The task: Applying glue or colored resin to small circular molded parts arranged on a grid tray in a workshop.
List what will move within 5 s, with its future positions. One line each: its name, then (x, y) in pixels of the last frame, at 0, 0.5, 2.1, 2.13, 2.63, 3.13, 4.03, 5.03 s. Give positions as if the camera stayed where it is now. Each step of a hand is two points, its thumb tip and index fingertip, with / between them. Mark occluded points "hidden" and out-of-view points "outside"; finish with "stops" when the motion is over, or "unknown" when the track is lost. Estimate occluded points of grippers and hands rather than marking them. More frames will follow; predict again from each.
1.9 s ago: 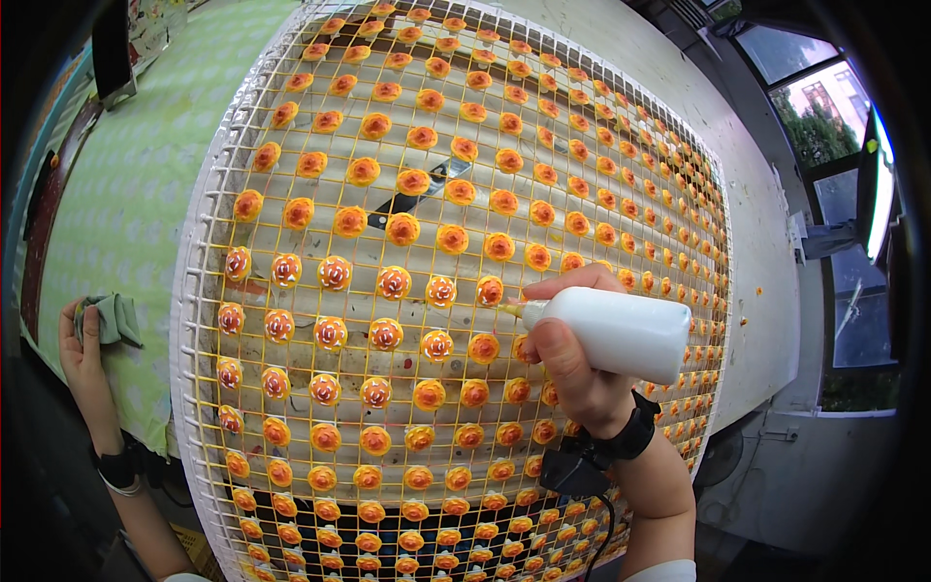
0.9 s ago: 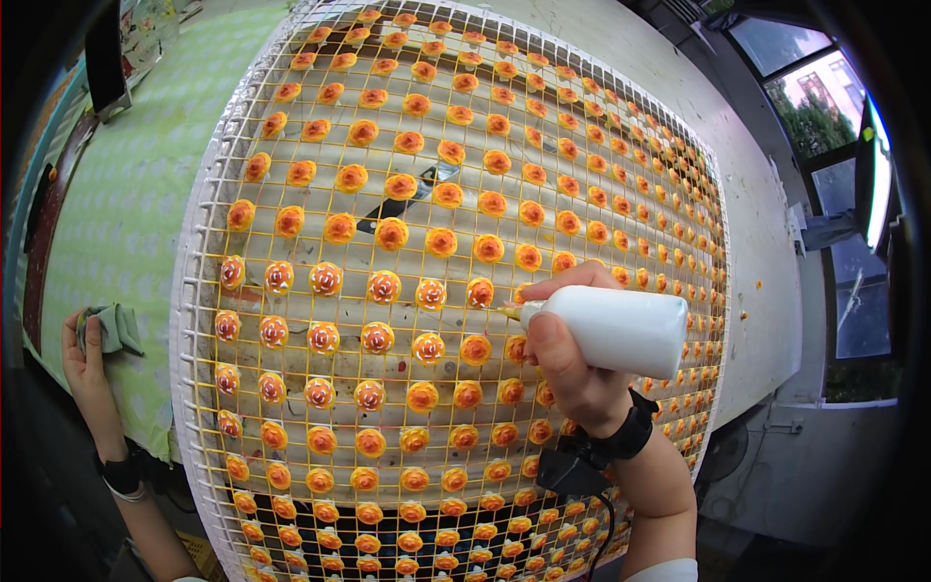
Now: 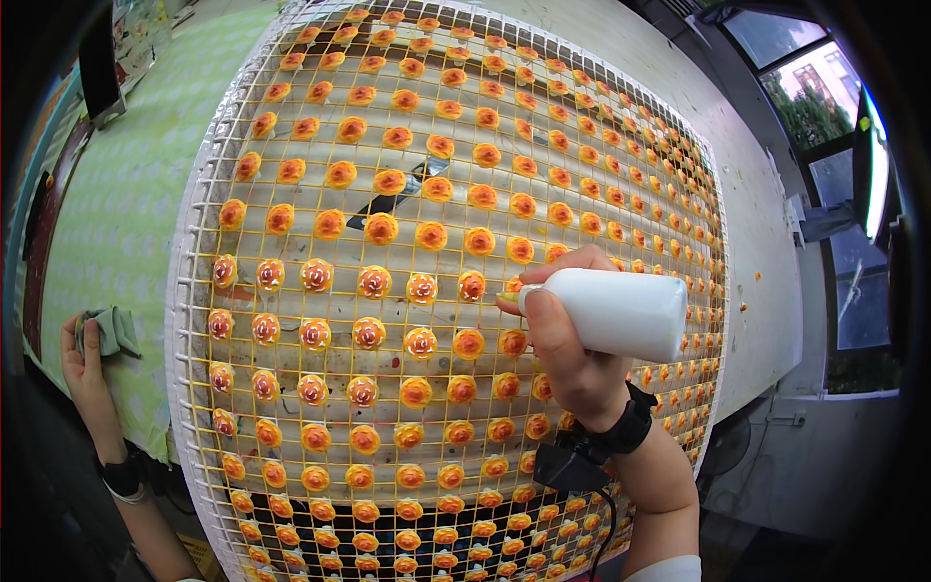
right hand: (536, 301)/(538, 286) (532, 298)/(543, 289) (529, 310)/(531, 270) (529, 310)/(531, 269) (536, 300)/(537, 267) (538, 305)/(535, 273) (546, 299)/(546, 273) (536, 302)/(547, 280)

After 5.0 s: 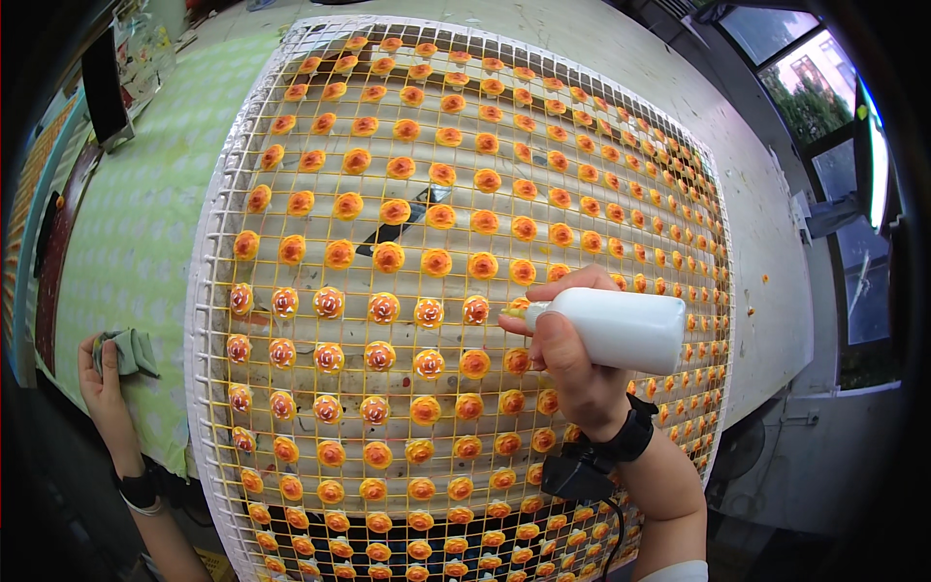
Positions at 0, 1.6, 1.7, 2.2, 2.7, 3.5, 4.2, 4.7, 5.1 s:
white squeeze bottle with yellow nozzle: (611, 327) (608, 328) (610, 327) (608, 326) (606, 326) (610, 386) (594, 383) stops

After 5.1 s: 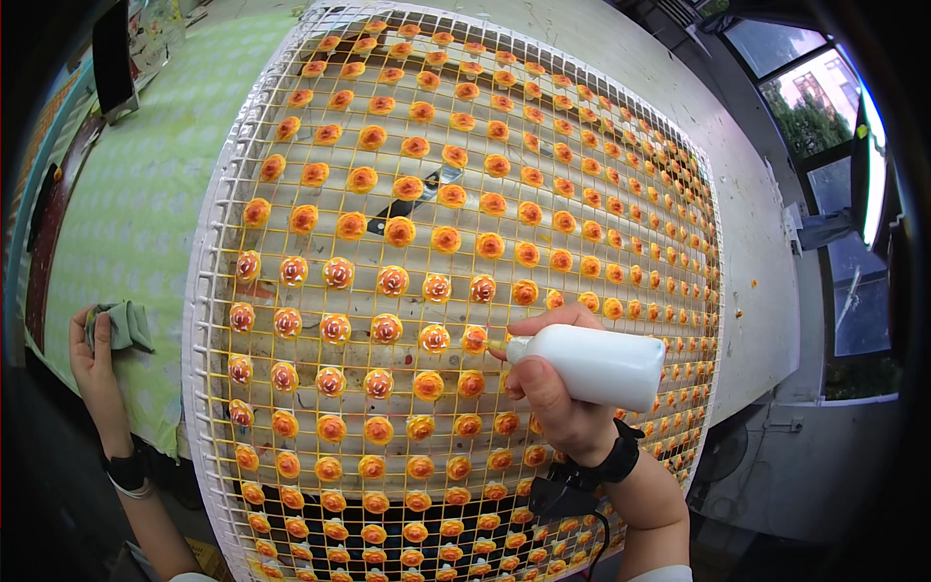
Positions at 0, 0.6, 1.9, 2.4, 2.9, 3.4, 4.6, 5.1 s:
right hand: (526, 369)/(531, 330) (524, 373)/(532, 335) (518, 376)/(531, 352) (524, 367)/(541, 347) (539, 356)/(538, 340) (526, 352)/(541, 335) (529, 355)/(538, 333) (523, 361)/(530, 326)

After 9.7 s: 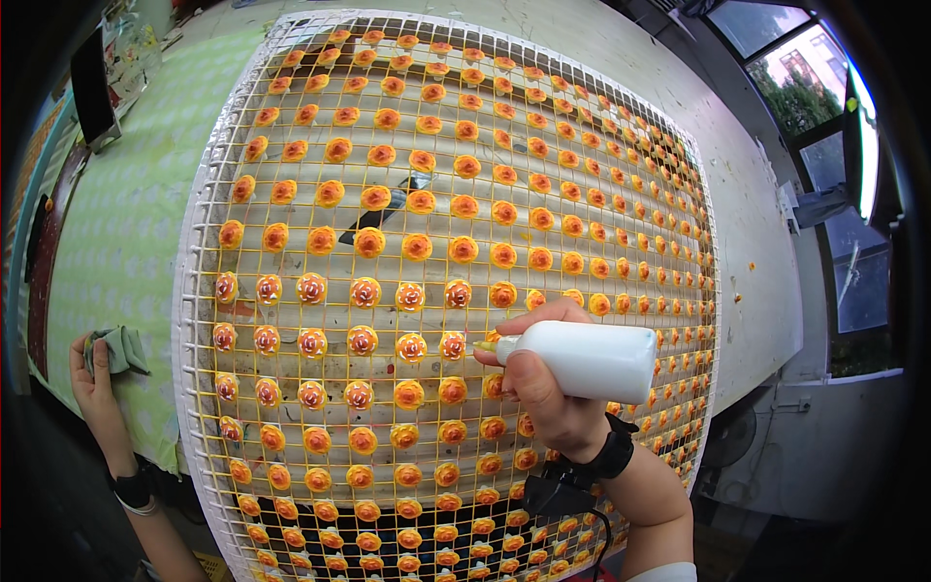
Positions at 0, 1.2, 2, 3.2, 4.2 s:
white squeeze bottle with yellow nozzle: (582, 359) (630, 316) (662, 325) (623, 311) (619, 328)
right hand: (516, 360)/(516, 330) (580, 304)/(570, 291) (588, 314)/(605, 275) (558, 303)/(580, 260) (545, 330)/(557, 273)

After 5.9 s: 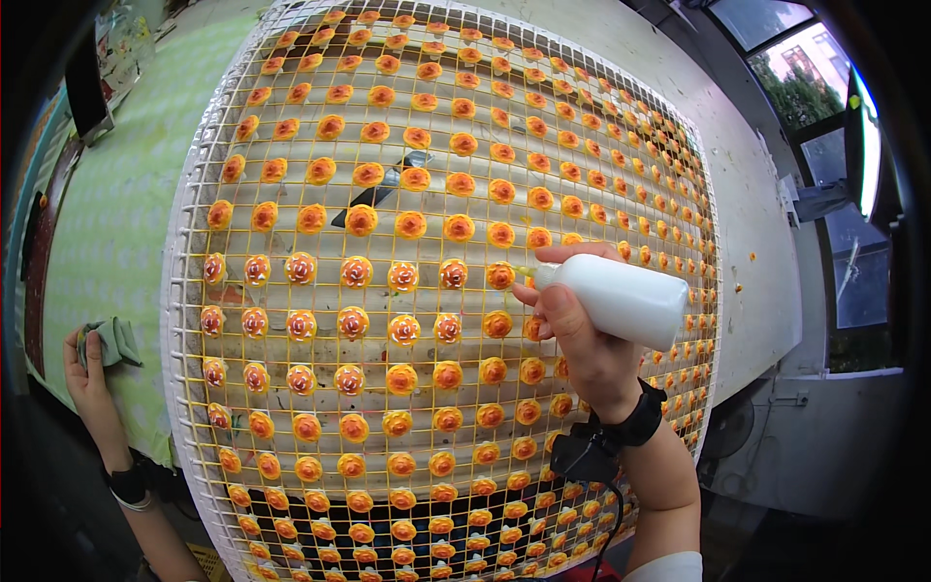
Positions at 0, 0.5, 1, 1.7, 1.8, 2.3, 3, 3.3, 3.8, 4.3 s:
right hand: (543, 296)/(550, 270) (560, 291)/(561, 262) (561, 286)/(563, 262) (559, 291)/(564, 279) (572, 290)/(564, 268) (569, 290)/(566, 265) (566, 288)/(562, 266) (572, 292)/(564, 270) (568, 291)/(562, 277) (562, 296)/(557, 281)

